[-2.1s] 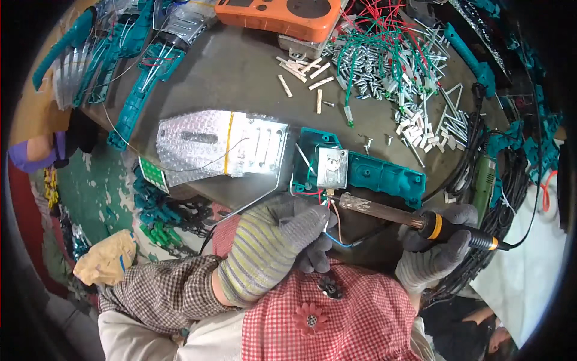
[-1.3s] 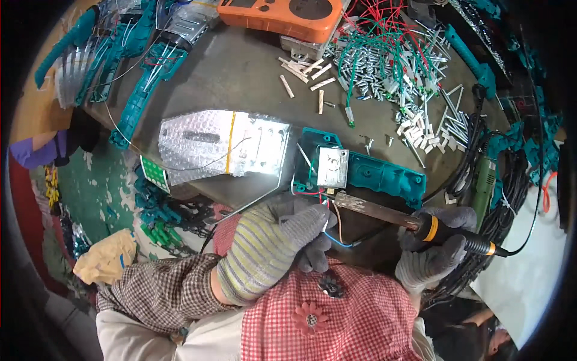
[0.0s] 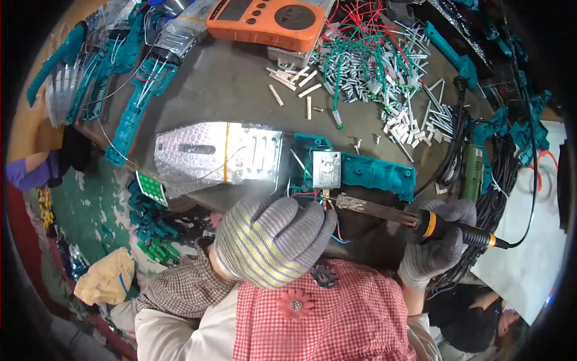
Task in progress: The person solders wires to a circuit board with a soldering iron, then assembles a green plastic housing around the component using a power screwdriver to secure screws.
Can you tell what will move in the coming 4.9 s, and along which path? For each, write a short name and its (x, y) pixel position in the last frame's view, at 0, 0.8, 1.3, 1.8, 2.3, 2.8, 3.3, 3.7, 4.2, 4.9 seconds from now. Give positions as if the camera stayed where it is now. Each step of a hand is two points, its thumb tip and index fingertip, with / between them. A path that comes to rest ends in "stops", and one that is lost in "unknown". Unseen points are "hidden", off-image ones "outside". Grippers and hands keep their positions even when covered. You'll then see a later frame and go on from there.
black and orange soldering iron: (424, 223) (427, 226) (436, 213) (425, 209) (420, 209) stops
thin solder wire: (171, 181) (171, 181) (171, 181) (171, 181) (132, 163) (186, 201) stops
left hand: (300, 241)/(326, 218) (301, 247)/(325, 218) (305, 243)/(327, 214) (306, 244)/(327, 216) (221, 167)/(216, 149) (294, 232)/(306, 221) (298, 234)/(311, 216) (296, 233)/(311, 214) (300, 235)/(312, 214) (291, 236)/(307, 226)
right hand: (463, 237)/(450, 211) (465, 248)/(459, 212) (471, 218)/(454, 199) (467, 210)/(446, 194) (460, 211)/(444, 192) (459, 211)/(442, 193) (458, 212)/(439, 193) (459, 215)/(442, 195) stops

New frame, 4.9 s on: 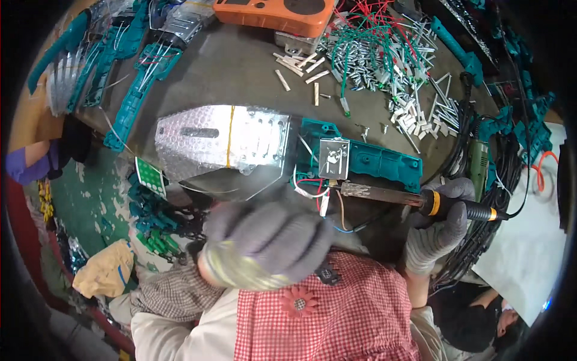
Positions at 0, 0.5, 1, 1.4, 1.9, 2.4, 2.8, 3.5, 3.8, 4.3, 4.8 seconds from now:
black and orange soldering iron: (427, 201) (429, 202) (435, 201) (443, 200) (445, 198) (446, 198) (450, 197) (482, 40) (446, 13) (439, 12) (439, 12)
teal-handled appliance with bubble-wrapped metal plate: (286, 147) (286, 147) (286, 147) (286, 147) (286, 147) (286, 147) (286, 147) (286, 147) (286, 147) (370, 162) (370, 163)
left hand: (296, 225)/(313, 213) (307, 229)/(334, 219) (315, 227)/(339, 218) (313, 230)/(338, 217) (315, 230)/(336, 211) (315, 229)/(338, 215) (311, 230)/(338, 214) (312, 226)/(335, 209) (301, 230)/(330, 218) (323, 173)/(355, 143) (329, 176)/(358, 139)
right hand: (467, 209)/(450, 189) (467, 208)/(450, 189) (473, 208)/(454, 189) (478, 208)/(460, 190) (473, 209)/(458, 192) (476, 209)/(460, 193) (479, 207)/(463, 192) (477, 57)/(479, 39) (456, 53)/(457, 24) (325, 217)/(330, 208) (336, 206)/(345, 200)

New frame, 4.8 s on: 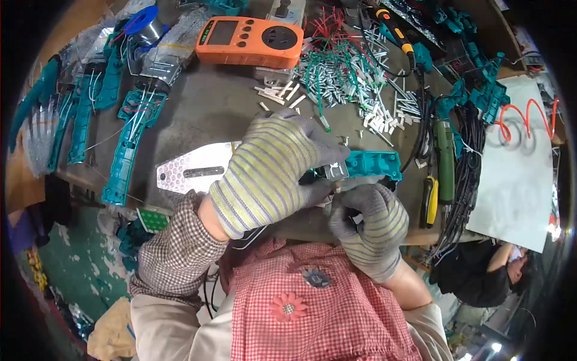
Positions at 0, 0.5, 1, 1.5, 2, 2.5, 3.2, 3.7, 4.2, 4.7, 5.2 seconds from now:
teal-handled appliance with bubble-wrapped metal plate: (356, 166) (356, 165) (311, 160) (271, 167) (270, 161) (267, 160) stops
square metal switch with wires: (335, 170) (336, 169) (336, 164) (335, 167) (325, 180) (320, 172) (323, 174) stops
left hand: (328, 185)/(346, 150) (329, 189)/(344, 150) (303, 211)/(315, 177) (301, 213)/(304, 202) (303, 216)/(313, 200) (297, 204)/(312, 192) (299, 200)/(305, 186) (293, 212)/(306, 199) (294, 214)/(306, 206) (298, 202)/(300, 190) (291, 209)/(298, 188)
right hand: (337, 209)/(346, 201) (340, 212)/(345, 201) (322, 219)/(320, 211) (363, 188)/(356, 177) (327, 192)/(315, 171) (321, 190)/(319, 164) (325, 198)/(322, 168) (325, 196)/(321, 166) (328, 194)/(324, 164) (327, 195)/(324, 164) (324, 196)/(324, 165)

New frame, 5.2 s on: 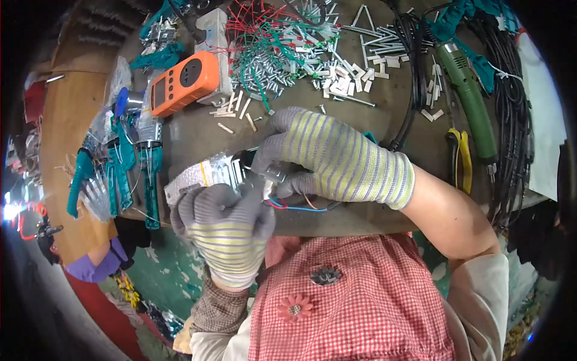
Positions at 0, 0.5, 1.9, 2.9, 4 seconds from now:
teal-handled appliance with bubble-wrapped metal plate: (233, 171) (233, 169) (188, 185) (251, 192) (247, 189)
square metal switch with wires: (272, 173) (274, 167) (274, 167) (280, 184) (272, 169)
left hand: (266, 208)/(258, 190) (271, 199)/(262, 186) (267, 195)/(275, 144) (253, 219)/(252, 158) (295, 253)/(302, 228)
right hand: (284, 193)/(263, 166) (284, 191)/(266, 162) (284, 177)/(271, 133) (295, 210)/(268, 174) (287, 185)/(273, 159)

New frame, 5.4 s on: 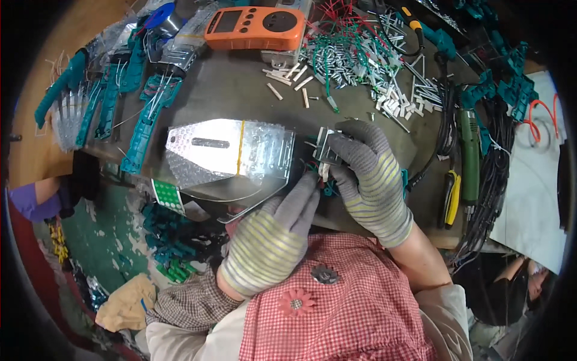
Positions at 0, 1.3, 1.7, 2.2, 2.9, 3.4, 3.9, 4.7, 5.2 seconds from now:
teal-handled appliance with bubble-wrapped metal plate: (279, 155) (286, 144) (288, 140) (285, 140) (287, 158) (294, 163) (294, 167) (300, 155) (306, 164)
square metal switch with wires: (327, 146) (330, 140) (328, 145) (331, 146) (322, 157) (321, 170) (327, 173) (320, 171) (327, 170)
black power cord with plug: (446, 108) (446, 108) (446, 108) (446, 108) (446, 108) (446, 108) (446, 108) (446, 108) (447, 133)
left hand: (297, 225)/(314, 194) (304, 225)/(315, 181) (295, 226)/(307, 201) (304, 213)/(323, 179) (267, 178)/(307, 133) (297, 197)/(320, 186) (297, 202)/(315, 192) (291, 206)/(314, 200) (299, 193)/(330, 181)
right hand: (331, 166)/(331, 143) (338, 156)/(341, 133) (331, 162)/(330, 143) (335, 165)/(336, 139) (331, 175)/(329, 146) (329, 190)/(330, 156) (330, 203)/(331, 171) (327, 198)/(323, 153) (449, 75)/(457, 63)

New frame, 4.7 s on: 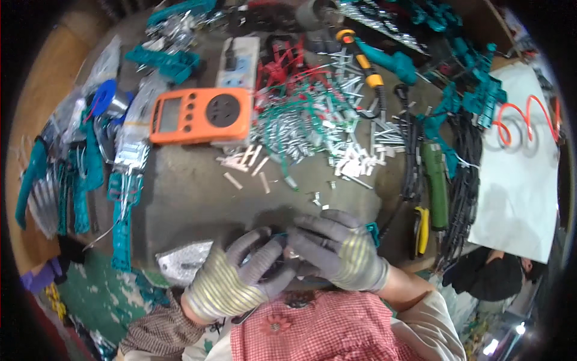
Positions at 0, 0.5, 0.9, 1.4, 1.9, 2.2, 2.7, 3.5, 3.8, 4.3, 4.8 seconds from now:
teal-handled appliance with bubble-wrapped metal plate: (270, 248) (278, 260) (249, 256) (181, 257) (177, 298) (177, 298) (177, 298) (215, 270) (248, 249) (245, 249) (249, 265)
square metal switch with wires: (291, 248) (298, 247) (278, 236) (284, 222) (285, 227) (285, 227) (285, 227) (285, 227) (283, 226) (279, 226) (277, 244)
black power cord with plug: (409, 149) (412, 160) (453, 131) (361, 138) (300, 72) (300, 72) (300, 72) (300, 72) (300, 72) (290, 70) (472, 97)
green sticker sheet: (159, 278) (159, 278) (159, 278) (159, 278) (159, 278) (169, 283) (156, 291) (154, 284) (154, 284) (154, 284) hidden
left hand: (272, 278)/(291, 273) (276, 268)/(302, 258) (257, 259)/(279, 246) (269, 251)/(289, 235) (160, 287)/(151, 273) (184, 293)/(186, 276) (181, 289)/(177, 277) (221, 270)/(247, 254) (251, 251)/(290, 237) (256, 251)/(285, 237) (255, 264)/(278, 254)
right hand: (302, 269)/(291, 239) (411, 103)/(419, 89) (446, 115)/(427, 85) (245, 79)/(214, 86) (178, 229)/(140, 223) (181, 298)/(170, 289) (177, 291)/(170, 286) (319, 248)/(321, 244) (323, 235)/(323, 235) (316, 152)/(287, 107) (457, 89)/(455, 50)

